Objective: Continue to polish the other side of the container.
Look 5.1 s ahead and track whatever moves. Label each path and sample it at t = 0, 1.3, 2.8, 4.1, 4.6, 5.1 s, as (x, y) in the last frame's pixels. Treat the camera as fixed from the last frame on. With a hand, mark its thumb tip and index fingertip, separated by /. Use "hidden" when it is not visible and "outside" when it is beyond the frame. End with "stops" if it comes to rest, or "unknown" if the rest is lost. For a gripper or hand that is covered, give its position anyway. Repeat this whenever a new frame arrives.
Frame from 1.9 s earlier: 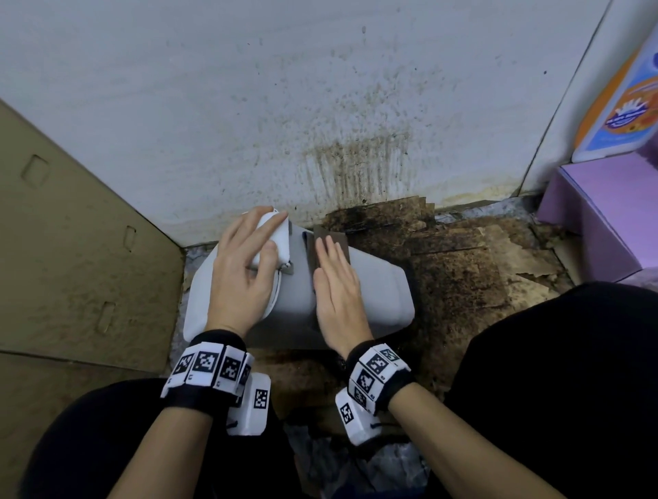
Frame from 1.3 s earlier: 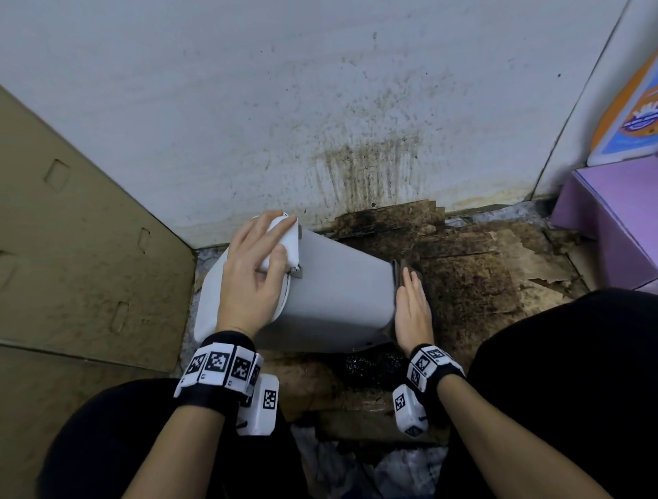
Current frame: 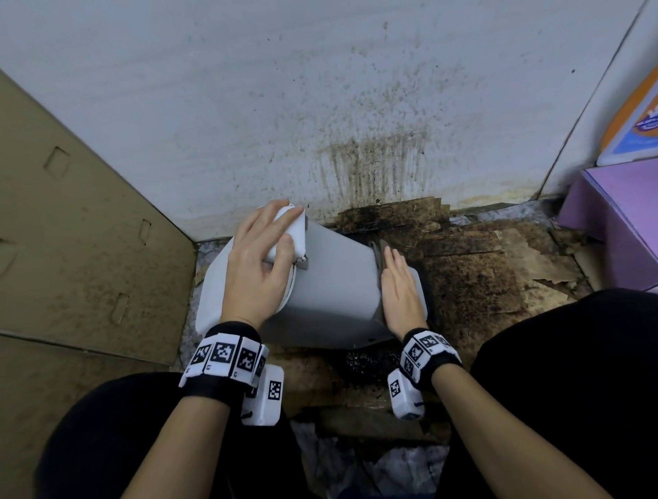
dark brown folded polishing pad: (385, 271) (389, 274) (393, 281) (373, 271) (403, 289) (348, 267)
right hand: (390, 270)/(387, 247) (394, 278)/(394, 256) (396, 287)/(396, 264) (376, 273)/(376, 246) (406, 282)/(410, 263) (346, 272)/(345, 241)

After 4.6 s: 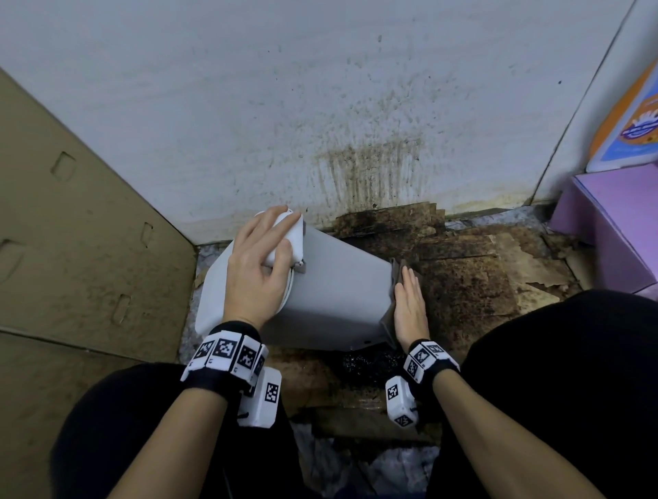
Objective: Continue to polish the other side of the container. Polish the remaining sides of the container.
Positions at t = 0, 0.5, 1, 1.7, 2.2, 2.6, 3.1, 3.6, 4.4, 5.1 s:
grey plastic bin with white lid: (308, 286) (306, 286) (307, 286) (308, 286) (316, 285) (349, 290) (381, 292) (378, 293) (371, 295) (368, 294)
dark brown folded polishing pad: (397, 290) (342, 268) (333, 266) (337, 244) (378, 238) (436, 234) (485, 245) (486, 252) (497, 268) (459, 235)
left hand: (280, 239)/(296, 216) (280, 239)/(296, 214) (281, 239)/(297, 214) (295, 233)/(290, 189) (319, 222)/(315, 195) (283, 244)/(283, 231) (324, 276)/(271, 257) (311, 265)/(268, 260) (299, 256)/(267, 259) (328, 280)/(318, 290)
right hand: (400, 284)/(404, 265) (341, 272)/(340, 243) (324, 271)/(332, 242) (349, 227)/(340, 205) (384, 216)/(383, 196) (411, 228)/(430, 204) (456, 238)/(482, 216) (458, 244)/(487, 225) (494, 263)/(494, 253) (444, 227)/(449, 215)

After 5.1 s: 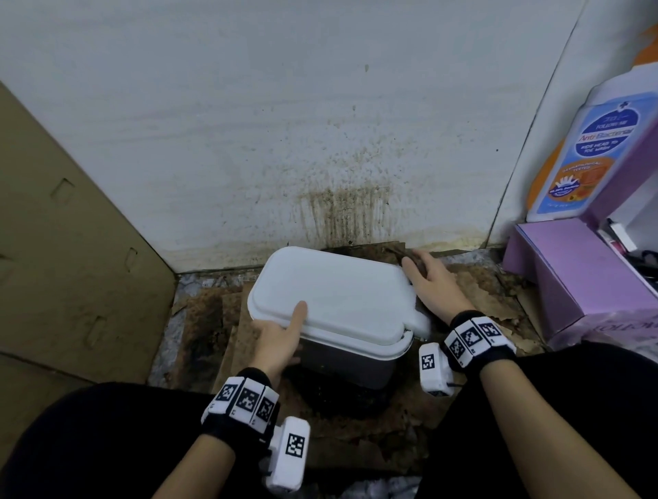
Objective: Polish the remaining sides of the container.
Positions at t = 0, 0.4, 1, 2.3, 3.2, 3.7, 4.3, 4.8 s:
grey plastic bin with white lid: (337, 316) (339, 314) (337, 304) (339, 304) (340, 307) (336, 306) (315, 305) (304, 301)
dark brown folded polishing pad: (415, 266) (405, 270) (408, 291) (394, 285) (392, 302) (387, 303) (362, 301) (363, 306)
left hand: (303, 302)/(293, 313) (328, 312)/(308, 313) (311, 286)/(297, 291) (327, 301)/(305, 309) (314, 298)/(318, 292) (313, 296)/(310, 293) (334, 280)/(322, 255) (300, 282)/(289, 257)
right hand: (402, 258)/(408, 250) (383, 273)/(392, 257) (386, 287)/(410, 276) (373, 283)/(390, 272) (372, 298)/(398, 290) (380, 298)/(392, 289) (353, 301)/(358, 289) (359, 307)/(359, 292)

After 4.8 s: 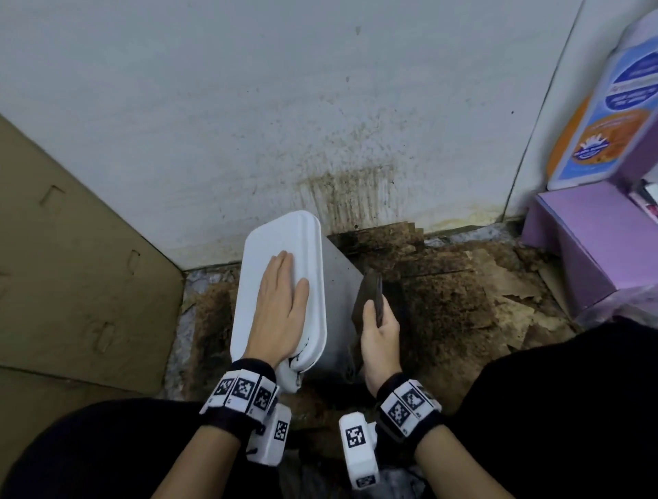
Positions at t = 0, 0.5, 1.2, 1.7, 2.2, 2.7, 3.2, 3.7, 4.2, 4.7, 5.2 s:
grey plastic bin with white lid: (306, 298) (300, 298) (292, 299) (292, 299) (291, 299) (288, 302) stops
dark brown folded polishing pad: (370, 298) (315, 307) (326, 314) (357, 332) (315, 313) (359, 338) (324, 323) (316, 319) (365, 338) (319, 321) (312, 318)
left hand: (300, 279)/(287, 253) (280, 281)/(272, 256) (263, 287)/(252, 260) (259, 289)/(250, 261) (260, 290)/(251, 263) (252, 292)/(245, 265) stops
right hand: (366, 300)/(365, 284) (319, 306)/(315, 282) (326, 322)/(328, 297) (354, 332)/(359, 313) (316, 328)/(318, 301) (360, 339)/(367, 322) (318, 332)/(324, 307) (318, 335)/(318, 307) (362, 340)/(371, 326) (312, 330)/(320, 304) (309, 334)/(312, 306)

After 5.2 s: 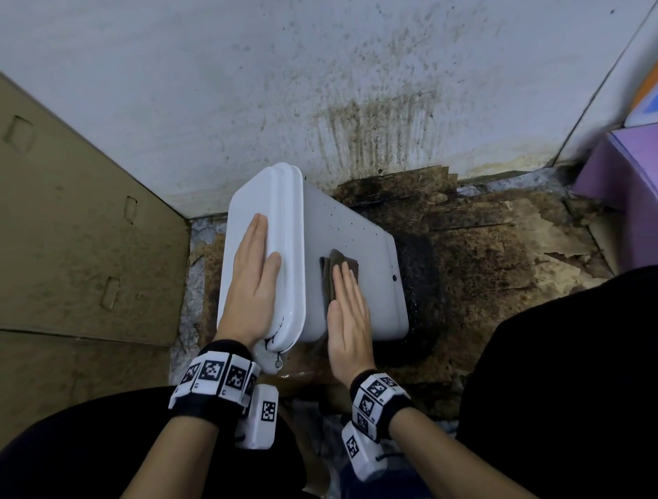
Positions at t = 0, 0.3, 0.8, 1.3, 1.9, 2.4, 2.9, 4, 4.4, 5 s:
dark brown folded polishing pad: (340, 282) (371, 291) (376, 294) (320, 268) (319, 220) (363, 238) (382, 251) (371, 247) (377, 251) (325, 222)
right hand: (338, 301)/(340, 268) (371, 303)/(374, 277) (373, 298)/(378, 277) (316, 281)/(317, 250) (309, 230)/(314, 199) (358, 241)/(364, 220) (377, 248)/(384, 235) (365, 251)/(371, 229) (370, 255)/(377, 235) (318, 234)/(323, 203)

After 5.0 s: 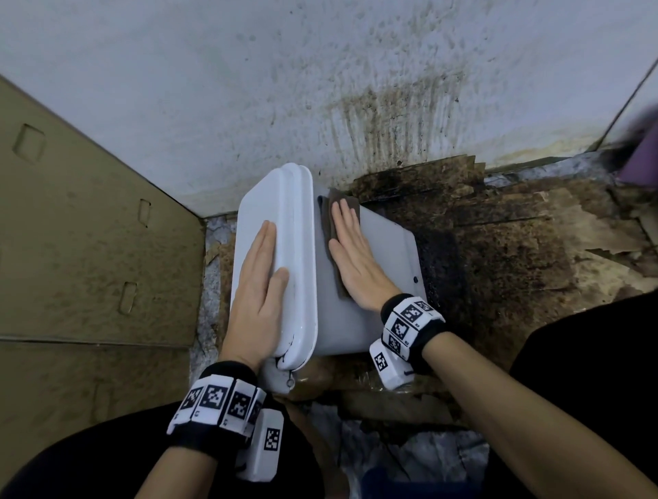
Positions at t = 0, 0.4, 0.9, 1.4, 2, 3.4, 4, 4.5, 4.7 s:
dark brown folded polishing pad: (340, 226) (395, 244) (394, 249) (339, 252) (410, 294) (394, 298) (409, 303) (365, 284) (369, 278)
left hand: (280, 268)/(272, 229) (279, 268)/(271, 229) (283, 267)/(274, 227) (285, 268)/(276, 227) (285, 267)/(276, 227) (287, 268)/(279, 225) (295, 264)/(285, 223) (300, 263)/(287, 221) (306, 262)/(293, 219)
right hand: (334, 239)/(338, 205) (389, 242)/(396, 222) (387, 248)/(393, 225) (329, 270)/(333, 234) (404, 299)/(409, 275) (394, 310)/(393, 280) (398, 308)/(404, 286) (352, 303)/(357, 269) (369, 300)/(364, 272)

